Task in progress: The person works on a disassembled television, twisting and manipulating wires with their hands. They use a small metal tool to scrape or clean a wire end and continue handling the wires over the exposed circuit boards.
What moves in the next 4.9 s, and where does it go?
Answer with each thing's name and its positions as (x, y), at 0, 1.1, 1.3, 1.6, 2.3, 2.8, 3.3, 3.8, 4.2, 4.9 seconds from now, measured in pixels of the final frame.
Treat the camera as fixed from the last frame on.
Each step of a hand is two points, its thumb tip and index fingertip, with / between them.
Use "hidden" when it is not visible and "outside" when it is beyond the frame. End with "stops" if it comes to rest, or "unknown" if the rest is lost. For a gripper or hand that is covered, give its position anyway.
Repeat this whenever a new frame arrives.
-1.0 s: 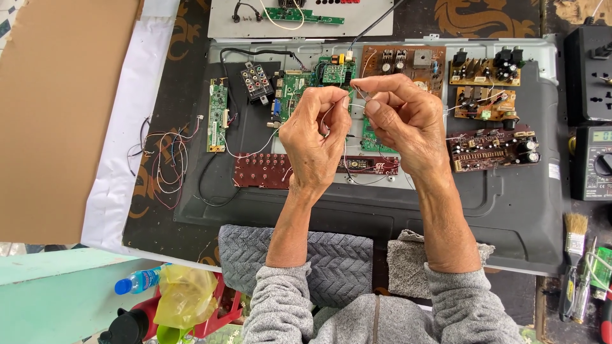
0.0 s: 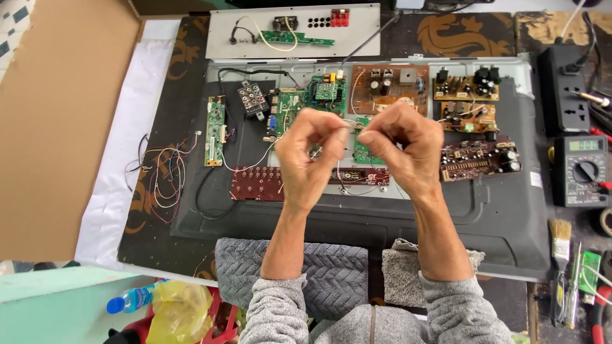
small metal blade: (358, 125) hidden hidden hidden hidden (370, 107) (371, 99) (358, 115) (355, 119) (352, 116)
thin white wire: (348, 122) (361, 129) (360, 125) (360, 119) (347, 116) (343, 116) (344, 116) (345, 117) (343, 113) (339, 112)
left hand: (348, 130)/(348, 124) (360, 132)/(362, 133) (361, 128)/(359, 129) (362, 125)/(361, 126) (342, 112)/(341, 113) (335, 109)/(333, 109) (335, 108)/(333, 107) (342, 110)/(340, 107) (346, 113)/(345, 111) (344, 113)/(345, 114)
right hand: (357, 134)/(362, 131) (369, 123)/(368, 127) (366, 120)/(367, 122) (365, 118)/(369, 120) (367, 118)/(354, 115) (363, 107)/(362, 103) (372, 108)/(366, 92) (361, 126)/(355, 96) (359, 127)/(354, 103) (353, 121)/(351, 103)

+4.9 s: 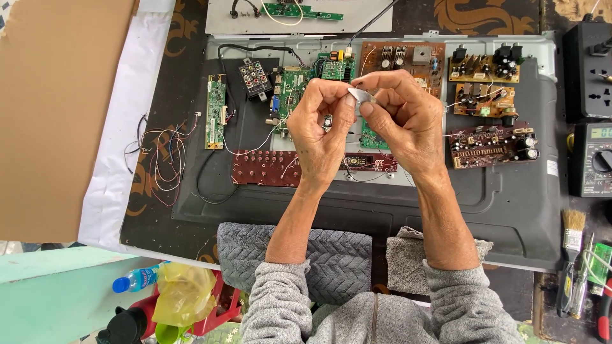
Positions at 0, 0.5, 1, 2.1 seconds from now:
thin white wire: (347, 93) (351, 90) (363, 95) (358, 92)
right hand: (362, 103)/(360, 83) (363, 101)/(365, 84) (375, 102)/(367, 87) (366, 102)/(362, 84)

